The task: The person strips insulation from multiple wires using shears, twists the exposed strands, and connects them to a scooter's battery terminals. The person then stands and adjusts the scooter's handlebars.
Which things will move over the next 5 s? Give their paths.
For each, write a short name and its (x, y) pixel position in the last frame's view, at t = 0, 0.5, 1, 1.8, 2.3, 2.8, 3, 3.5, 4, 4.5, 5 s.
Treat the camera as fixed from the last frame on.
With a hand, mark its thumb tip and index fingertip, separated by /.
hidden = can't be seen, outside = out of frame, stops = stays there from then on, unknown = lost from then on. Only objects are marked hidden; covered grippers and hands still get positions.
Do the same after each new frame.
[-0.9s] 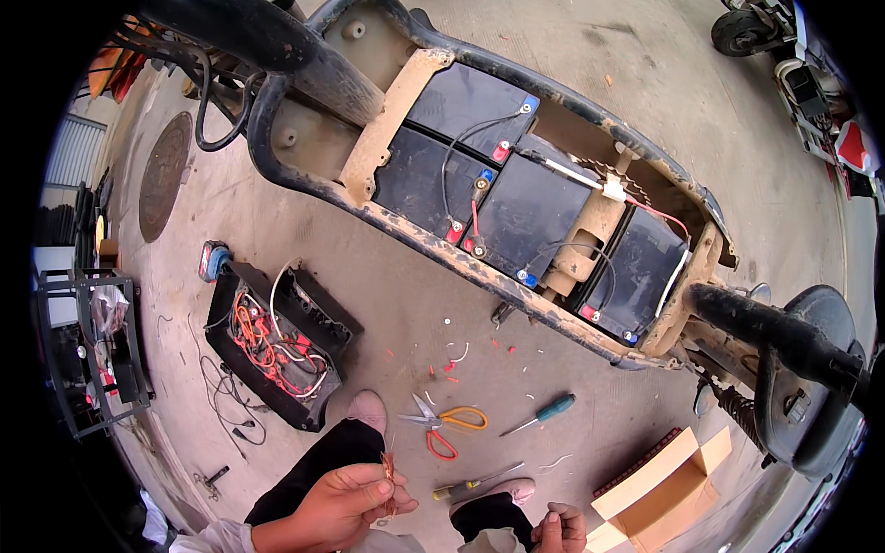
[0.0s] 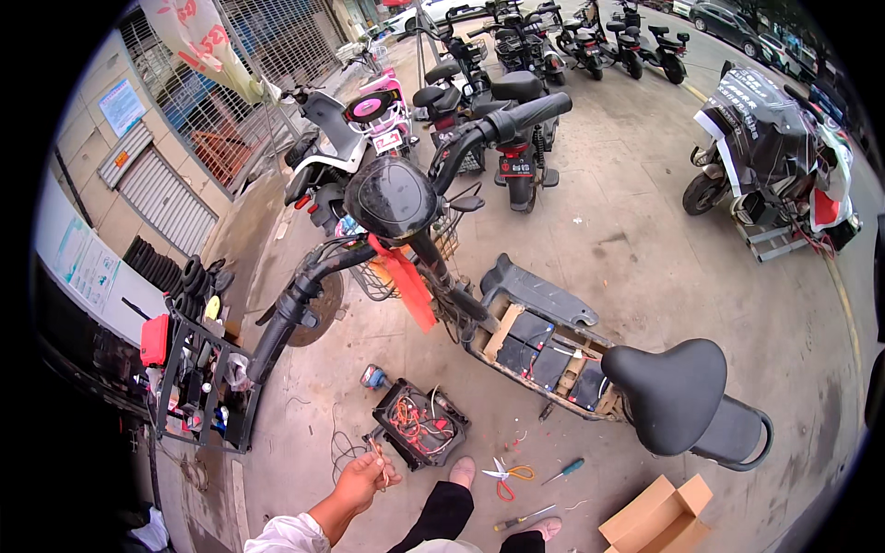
short piece of copper wire: (378, 449) (251, 337) (268, 305) (259, 311) (256, 320) (234, 374) (227, 387) (229, 391) (226, 394) (232, 391) (244, 386)
black electric scooter with wire basket and open battery bay: (498, 325) (498, 313) (485, 313) (465, 308) (492, 315) (478, 328) (476, 331) (473, 333) (471, 342) (466, 336) (469, 332)
left hand: (379, 459)/(387, 461) (251, 352)/(254, 339) (268, 320)/(271, 315) (262, 323)/(267, 329) (258, 330)/(264, 334) (239, 382)/(247, 383) (231, 396)/(238, 398) (234, 400)/(239, 399) (233, 403)/(236, 401) (237, 399)/(239, 397) (247, 391)/(257, 398)
right hand: (524, 518)/(528, 510) (622, 378)/(626, 348) (477, 230)/(486, 208) (332, 275)/(335, 198) (553, 134)/(543, 123) (490, 172)/(492, 164) (479, 176)/(478, 171) (442, 160)/(452, 156) (438, 162)/(444, 154) (443, 161)/(442, 159) (468, 176)/(461, 161)

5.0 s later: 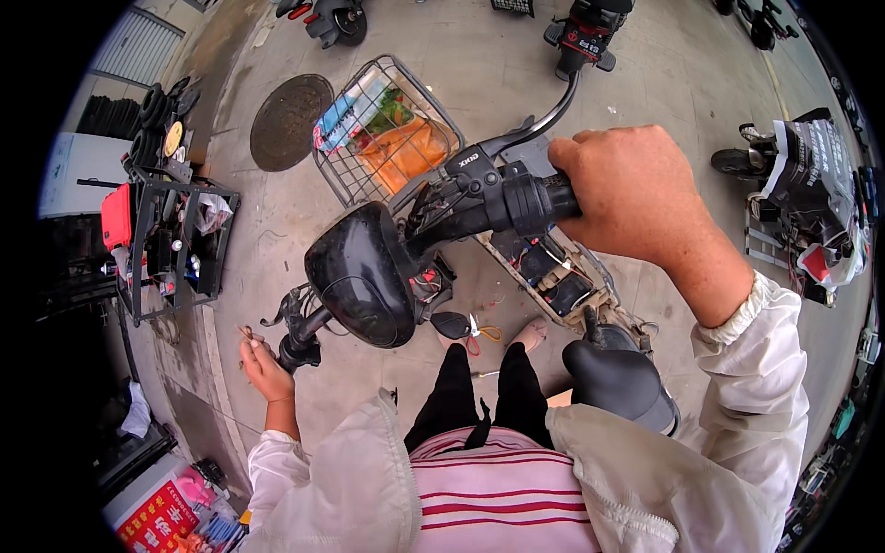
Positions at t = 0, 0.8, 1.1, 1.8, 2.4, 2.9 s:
short piece of copper wire: (248, 332) (252, 328) (247, 325) (243, 343) (249, 326) (242, 314)
black electric scooter with wire basket and open battery bay: (477, 242) (492, 252) (518, 243) (527, 223) (527, 265) (512, 288)
left hand: (253, 339)/(263, 339) (254, 338)/(261, 328) (251, 336)/(258, 329) (249, 350)/(253, 337) (260, 336)/(265, 329) (257, 328)/(259, 311)
right hand: (583, 212)/(582, 177) (603, 196)/(603, 171) (600, 196)/(604, 172) (610, 173)/(614, 163) (660, 181)/(657, 153) (656, 158)/(648, 114)

